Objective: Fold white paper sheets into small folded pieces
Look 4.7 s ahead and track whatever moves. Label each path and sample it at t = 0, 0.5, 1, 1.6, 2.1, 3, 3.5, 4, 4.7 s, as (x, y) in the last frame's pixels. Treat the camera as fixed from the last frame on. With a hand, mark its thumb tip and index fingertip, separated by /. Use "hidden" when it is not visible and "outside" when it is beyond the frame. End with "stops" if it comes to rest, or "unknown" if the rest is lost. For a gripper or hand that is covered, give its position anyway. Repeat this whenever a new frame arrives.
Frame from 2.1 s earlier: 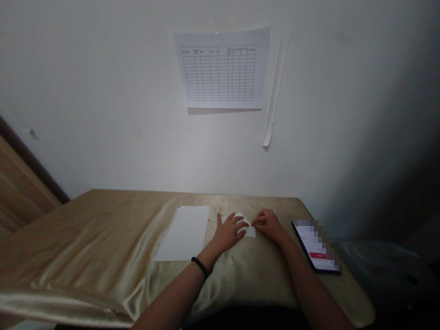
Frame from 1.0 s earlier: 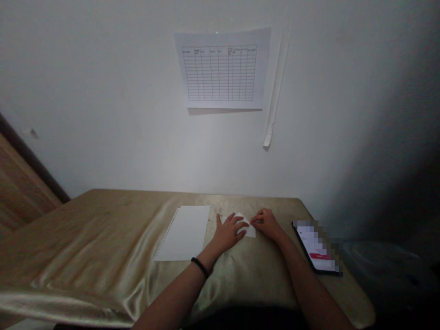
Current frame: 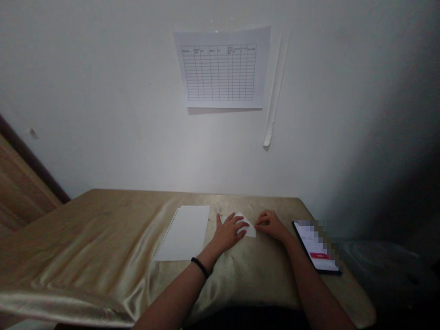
left hand: (245, 233)/(249, 227) (246, 233)/(249, 227) (245, 233)/(249, 227) (246, 232)/(250, 227) (246, 233)/(249, 227) (233, 230)/(242, 226) (238, 237)/(244, 230) (241, 236)/(243, 230) (243, 237)/(244, 231)
right hand: (257, 227)/(256, 226) (254, 225)/(254, 224) (251, 219)/(250, 218) (253, 225)/(252, 224) (256, 226)/(256, 226) (262, 220)/(256, 216) (252, 226)/(251, 218) (249, 227)/(245, 222) (253, 231)/(246, 226)

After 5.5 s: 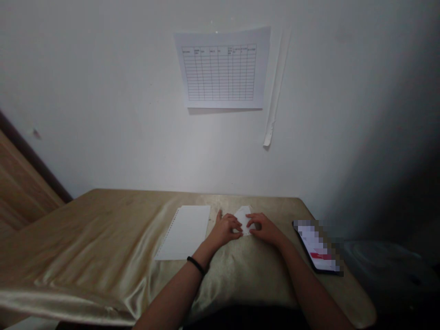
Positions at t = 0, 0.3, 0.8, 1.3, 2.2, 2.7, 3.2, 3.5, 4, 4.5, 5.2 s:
left hand: (242, 237)/(243, 233) (242, 236)/(243, 235) (242, 236)/(243, 235) (241, 237)/(242, 235) (241, 233)/(243, 233) (243, 232)/(243, 230) (244, 229)/(244, 228) (244, 229)/(244, 225) stops

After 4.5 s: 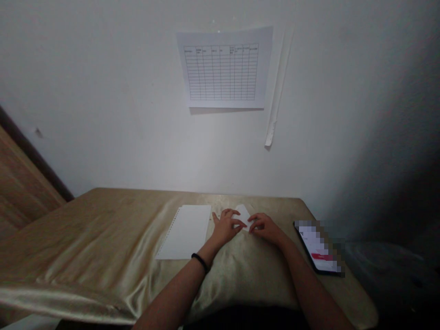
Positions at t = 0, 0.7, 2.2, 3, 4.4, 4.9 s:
left hand: (242, 228)/(246, 227) (242, 227)/(245, 226) (238, 223)/(239, 222) stops
right hand: (252, 232)/(250, 233) (251, 230)/(247, 232) (246, 227)/(242, 227) (247, 228)/(244, 229) (249, 230)/(246, 232) (253, 230)/(249, 233)

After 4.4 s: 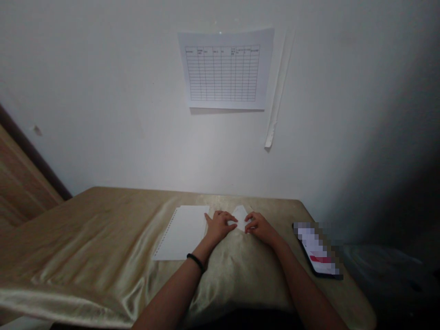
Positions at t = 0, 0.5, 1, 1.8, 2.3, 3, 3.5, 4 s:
right hand: (248, 231)/(244, 233) (251, 232)/(247, 234) (245, 230)/(242, 231) (249, 225)/(242, 220) (254, 221)/(248, 220) (257, 223)/(253, 223) (253, 231)/(251, 223) (253, 229)/(251, 223)

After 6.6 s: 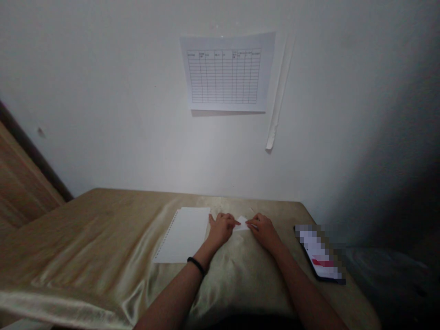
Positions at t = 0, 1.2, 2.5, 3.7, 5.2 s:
left hand: (233, 225)/(240, 225) (240, 228)/(242, 225) (243, 236)/(245, 229) stops

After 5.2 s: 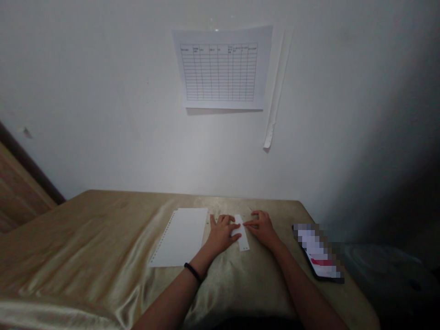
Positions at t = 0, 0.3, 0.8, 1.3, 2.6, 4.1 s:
right hand: (248, 226)/(244, 224) (247, 222)/(243, 220) (246, 219)/(242, 215) (246, 222)/(245, 222) (246, 234)/(246, 233) (247, 247)/(247, 244)

